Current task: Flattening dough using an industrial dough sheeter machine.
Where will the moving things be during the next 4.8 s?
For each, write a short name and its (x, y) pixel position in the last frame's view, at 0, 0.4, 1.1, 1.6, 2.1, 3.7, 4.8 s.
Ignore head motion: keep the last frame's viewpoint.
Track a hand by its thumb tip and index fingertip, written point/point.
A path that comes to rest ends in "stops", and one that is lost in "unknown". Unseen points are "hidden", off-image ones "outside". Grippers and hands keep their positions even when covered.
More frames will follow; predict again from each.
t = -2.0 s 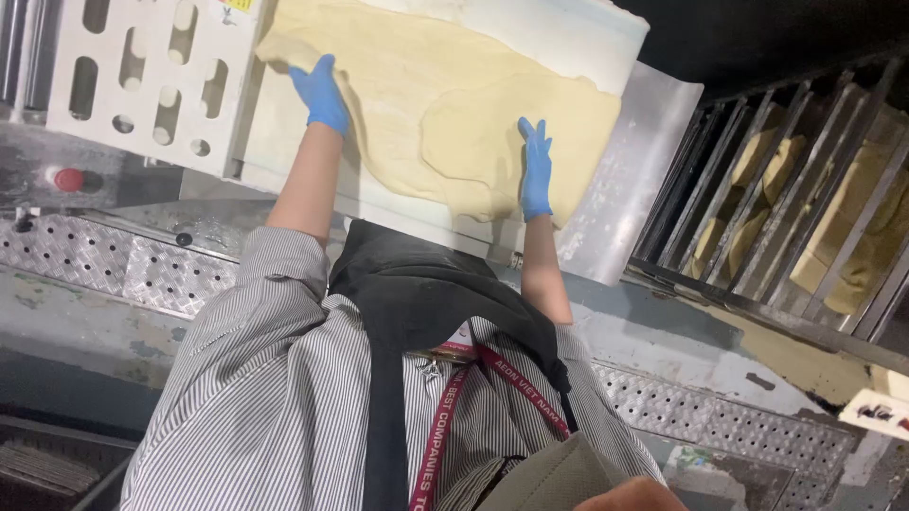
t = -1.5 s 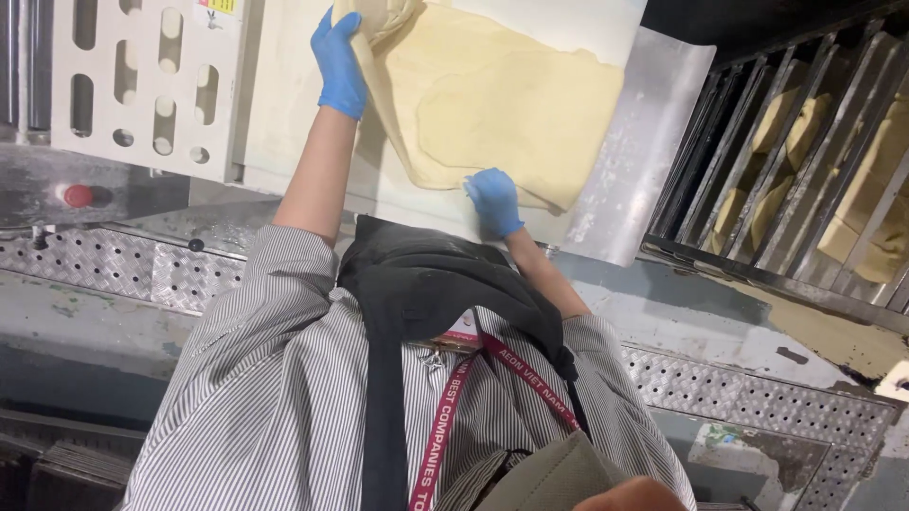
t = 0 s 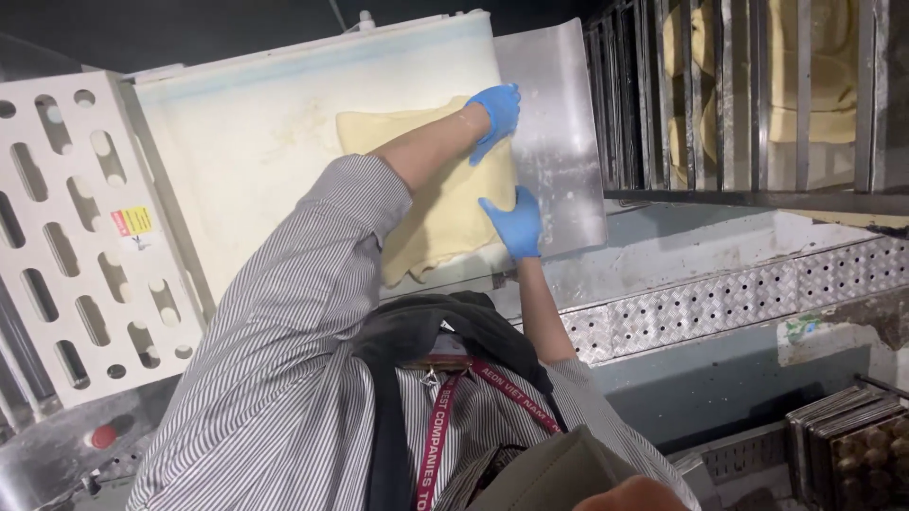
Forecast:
pale yellow dough sheet: (438, 196) (412, 193) (247, 136) (282, 159) (308, 192) (326, 119) (312, 153)
left hand: (467, 156)/(504, 127) (404, 130)/(413, 118) (230, 212)/(237, 189) (307, 216)/(258, 198) (305, 251)/(267, 220) (41, 387)/(64, 382) (46, 408)/(62, 404)
right hand: (485, 199)/(504, 193) (456, 195)/(478, 172) (341, 195)/(300, 193) (327, 215)/(325, 201) (254, 180)/(230, 138) outside (394, 120)/(435, 87)

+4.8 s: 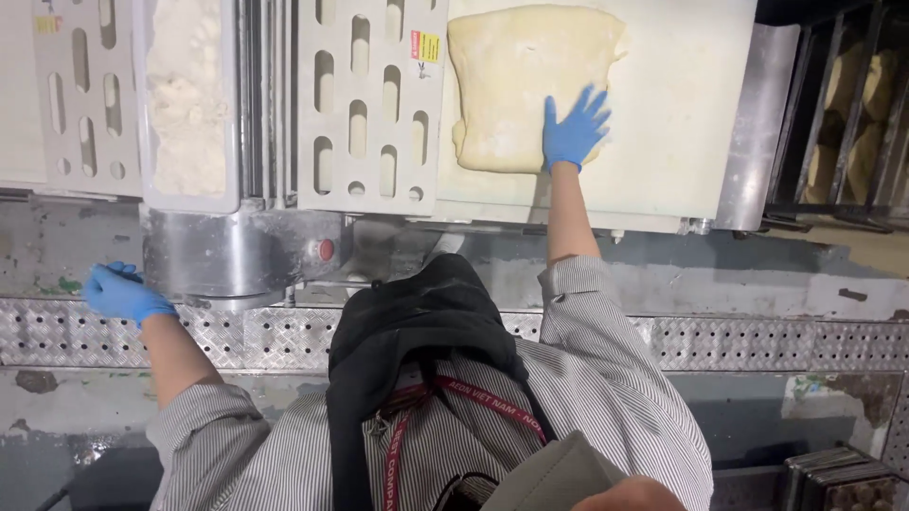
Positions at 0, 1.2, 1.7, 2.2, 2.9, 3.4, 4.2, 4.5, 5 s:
pale yellow dough sheet: (531, 88) (377, 207) stops
thickness lever with large black knob: (111, 355) (111, 355) (111, 355) (111, 355) (31, 310) (36, 297) (41, 284) (53, 290) (90, 313)
direction control bar with small ball ends: hidden (322, 247) (322, 246) (315, 244) (284, 242) (237, 261) (237, 261) (237, 261) (259, 264)
left hand: (91, 264)/(108, 265) (291, 259)/(255, 222) (297, 259)/(257, 219) (287, 246)/(250, 208) (69, 227)/(106, 231) (187, 219)/(173, 209) (189, 220)/(163, 194) (185, 215)/(181, 214) (204, 251)/(228, 235)
right hand: (547, 99)/(592, 84) (488, 138)/(484, 136) (484, 138)/(491, 131) (443, 182)/(480, 168) (358, 264)/(365, 219) (377, 229)/(367, 226) (366, 34)/outside (367, 161)/(391, 127) (353, 246)/(363, 246)

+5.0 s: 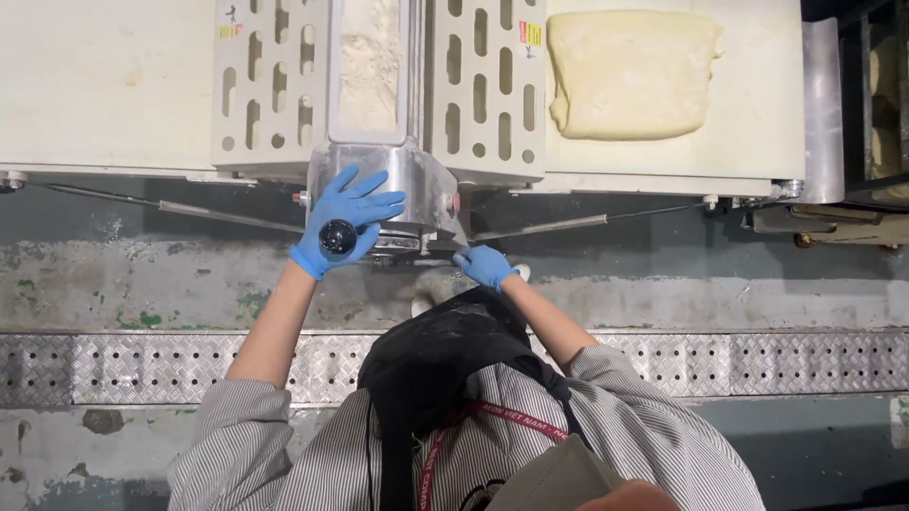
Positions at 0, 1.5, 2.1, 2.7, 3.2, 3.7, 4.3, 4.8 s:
thickness lever with large black knob: (337, 237) (338, 234) (337, 229) (358, 231) (360, 232) (357, 230) (359, 228) (391, 222)
direction control bar with small ball ends: (391, 260) (391, 263) (384, 262) (367, 259) (387, 258) (382, 259) (390, 257) (381, 261)
left hand: (373, 226)/(397, 209) (376, 217)/(395, 207) (376, 212)/(394, 203) (384, 219)/(396, 203) (385, 235)/(408, 221) (384, 234)/(407, 225) (385, 232)/(413, 212) (404, 226)/(405, 216)
right hand: (454, 257)/(460, 260) (448, 253)/(464, 264) (445, 256)/(464, 255) (443, 284)/(449, 239) (444, 280)/(451, 238) (444, 277)/(448, 237) (448, 272)/(451, 238) (446, 258)/(466, 257)

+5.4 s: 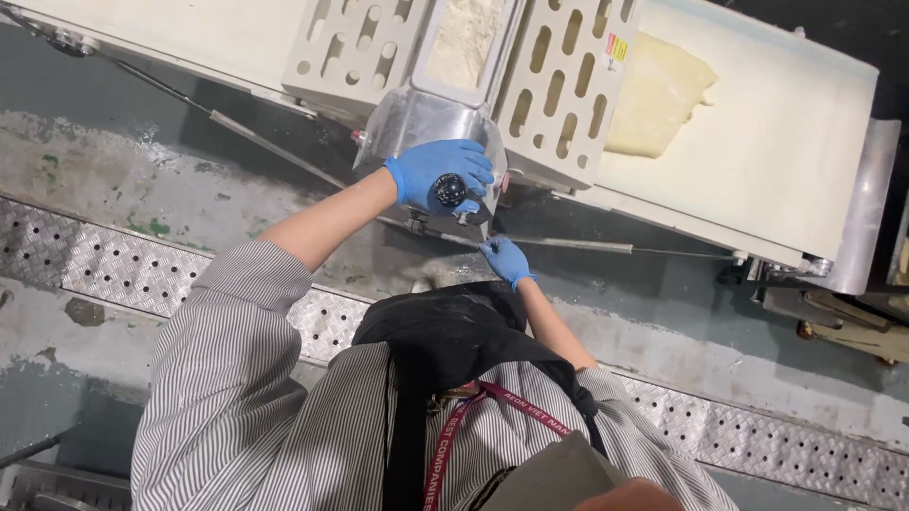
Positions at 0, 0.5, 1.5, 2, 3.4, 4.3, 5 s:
thickness lever with large black knob: (449, 190) (448, 198) (444, 197) (447, 202) (449, 196) (483, 192) (480, 195)
direction control bar with small ball ends: (419, 229) (416, 230) (409, 235) (411, 232) (412, 195) (425, 223) (433, 199)
left hand: (471, 213)/(474, 197) (473, 211)/(472, 202) (457, 208)/(456, 200) (459, 216)/(456, 207) (468, 194)/(472, 176) (495, 207)/(493, 188) (501, 202)/(486, 194)
right hand: (481, 246)/(486, 247) (481, 250)/(484, 249) (475, 255)/(480, 253) (485, 259)/(484, 255) (496, 76)/(498, 36) (483, 277)/(490, 233) (524, 204)/(518, 197)

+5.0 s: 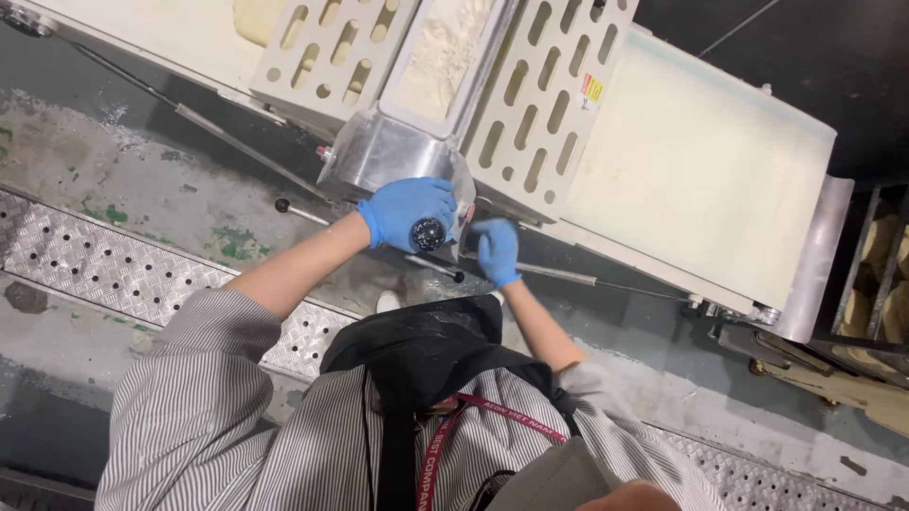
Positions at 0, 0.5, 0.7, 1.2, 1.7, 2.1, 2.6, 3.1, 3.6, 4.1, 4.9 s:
thickness lever with large black knob: (428, 234) (421, 241) (425, 246) (440, 229) (432, 232) (448, 228) (455, 218) (457, 227) (458, 227) (442, 226) (422, 217)
direction control bar with small ball ends: (369, 241) (369, 241) (369, 241) (369, 241) (375, 244) (388, 243) (387, 234) (390, 247) (390, 247) (390, 247) (377, 248)
left hand: (448, 243)/(435, 233) (433, 242)/(437, 234) (440, 236)/(445, 229) (446, 232)/(452, 227) (448, 244)/(444, 231) (450, 225)/(448, 216) (452, 222)/(450, 215) (458, 220)/(443, 215) (449, 228)/(440, 221) (441, 234)/(432, 222) (436, 222)/(419, 215)
right hand: (483, 235)/(476, 228) (509, 75)/(528, 33) (516, 101)/(533, 59) (527, 190)/(564, 171) (438, 282)/(450, 257) (448, 263)/(462, 268) (456, 251)/(458, 248) (479, 133)/(498, 86) (502, 107)/(537, 81) (501, 211)/(533, 178) (439, 268)/(445, 259)

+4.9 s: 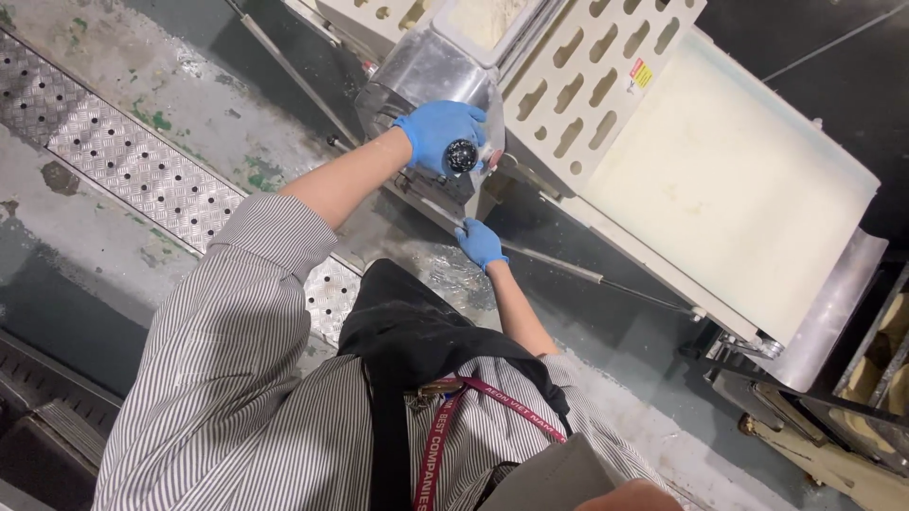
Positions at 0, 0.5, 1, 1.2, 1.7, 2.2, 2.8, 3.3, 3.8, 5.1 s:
thickness lever with large black knob: (460, 156) (453, 163) (468, 180) (468, 176) (463, 169) (462, 167) (465, 167) (469, 165) (470, 163) (473, 155)
direction control bar with small ball ends: (403, 189) (395, 191) (393, 190) (396, 189) (396, 187) (393, 183) (395, 181) (396, 174) (397, 171) (404, 180)
left hand: (473, 165)/(458, 155) (450, 169)/(452, 160) (470, 185)/(459, 167) (463, 184)/(465, 163) (459, 175)/(466, 155) (460, 172)/(462, 158) (471, 171)/(461, 159) (470, 174)/(467, 161) (472, 170)/(473, 157) (490, 150)/(469, 145)
right hand: (456, 227)/(464, 221) (442, 248)/(460, 230) (439, 252)/(463, 219) (441, 253)/(462, 218) (443, 247)/(463, 216) (440, 244)/(461, 213) (441, 241)/(462, 211) (442, 241)/(462, 210) (442, 237)/(462, 206) (455, 213)/(468, 216)

